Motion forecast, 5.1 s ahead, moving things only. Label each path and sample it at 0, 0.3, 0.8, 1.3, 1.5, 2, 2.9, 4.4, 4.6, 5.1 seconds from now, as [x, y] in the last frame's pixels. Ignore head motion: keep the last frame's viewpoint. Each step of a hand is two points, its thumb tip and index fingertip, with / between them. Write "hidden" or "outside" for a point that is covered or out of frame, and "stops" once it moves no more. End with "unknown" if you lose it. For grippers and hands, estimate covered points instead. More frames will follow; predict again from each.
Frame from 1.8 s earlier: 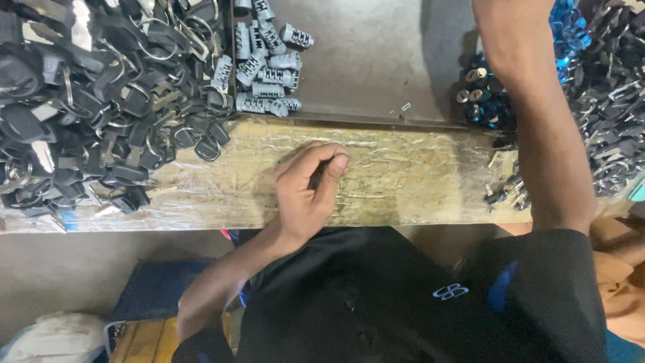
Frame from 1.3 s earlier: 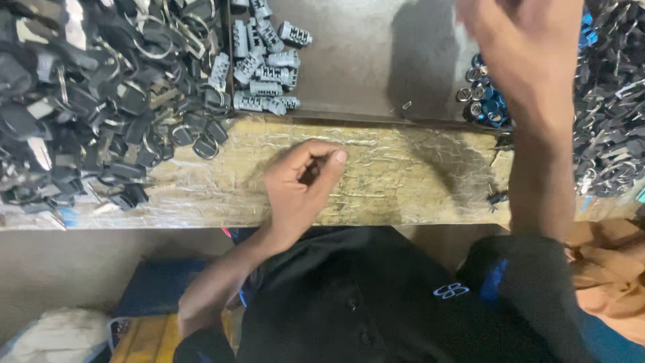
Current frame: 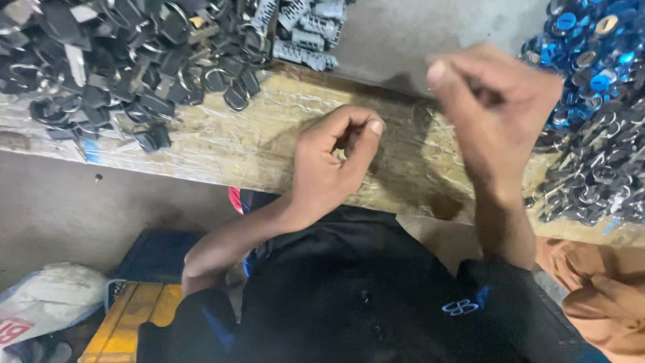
grey lock cylinder: hidden hidden hidden hidden hidden hidden hidden [414, 180] [410, 178] [394, 182]
left hand: [374, 125]/[373, 127] [360, 125]/[359, 126] [367, 121]/[366, 122] [361, 113]/[360, 116] [370, 126]/[378, 128] [394, 161]/[402, 160] [361, 130]/[365, 137] [406, 177]/[396, 181] [409, 172]/[396, 175] [397, 171]/[393, 166]

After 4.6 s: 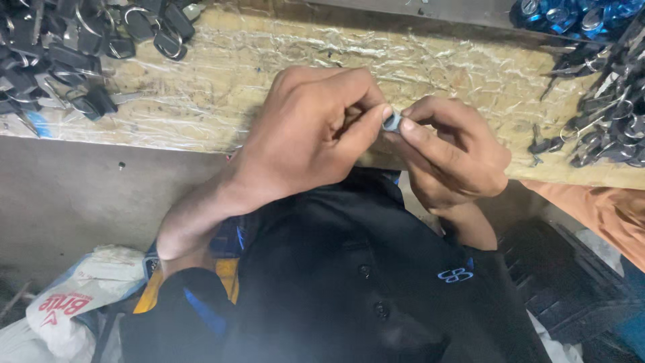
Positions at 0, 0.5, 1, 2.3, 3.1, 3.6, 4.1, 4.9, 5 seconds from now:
grey lock cylinder: [392, 121] [372, 127] [337, 85] [335, 82] hidden hidden [354, 100] hidden hidden
blue metal lock cap: hidden hidden hidden hidden [381, 146] [364, 103] [363, 101] [359, 97] [358, 96]
left hand: [387, 111]/[372, 117] [374, 113]/[369, 107] [341, 89]/[332, 81] [336, 78]/[332, 69] [385, 158]/[390, 145] [361, 103]/[367, 91] [370, 103]/[371, 88] [368, 97]/[362, 82] [367, 96]/[363, 83]
right hand: [394, 131]/[404, 122] [363, 133]/[384, 119] outside unknown

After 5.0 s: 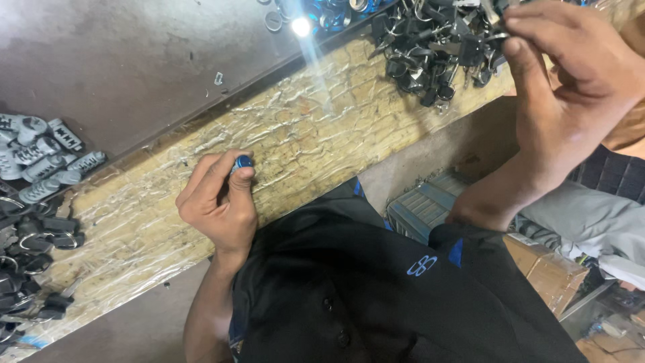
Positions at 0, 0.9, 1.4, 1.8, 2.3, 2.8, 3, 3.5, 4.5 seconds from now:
grey lock cylinder: hidden hidden [248, 157] [245, 160] [242, 172] [241, 172] [240, 171] [241, 183] [247, 179]
blue metal lock cap: [243, 161] [257, 149] [255, 149] [253, 150] [252, 164] [252, 165] [250, 163] [253, 180] [256, 175]
black-headed keys on a ring: [494, 22] hidden hidden hidden hidden [440, 76] [456, 73] [309, 162] [298, 164]
left hand: [249, 157]/[241, 148] [258, 155]/[249, 143] [259, 150]/[250, 139] [264, 152]/[252, 141] [260, 162]/[249, 155] [260, 161]/[251, 155] [259, 161]/[252, 152] [250, 193]/[257, 173] [260, 180]/[258, 163]
right hand: [512, 50]/[513, 30] [396, 343]/outside [372, 306]/[360, 323] [393, 310]/[396, 329] [442, 122]/[440, 108] [427, 90]/[436, 68] [448, 87]/[468, 84] [315, 156]/[327, 148] [299, 163]/[308, 159]

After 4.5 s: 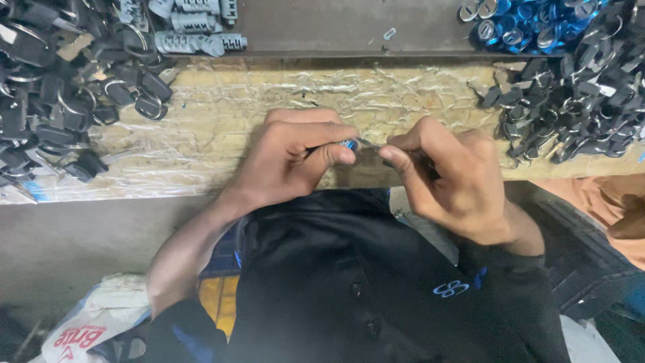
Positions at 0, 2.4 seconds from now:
grey lock cylinder: [340, 145] [346, 108]
blue metal lock cap: [351, 145] [360, 105]
black-headed keys on a ring: [391, 155] [388, 95]
left hand: [353, 152]/[358, 135] [325, 105]/[325, 101]

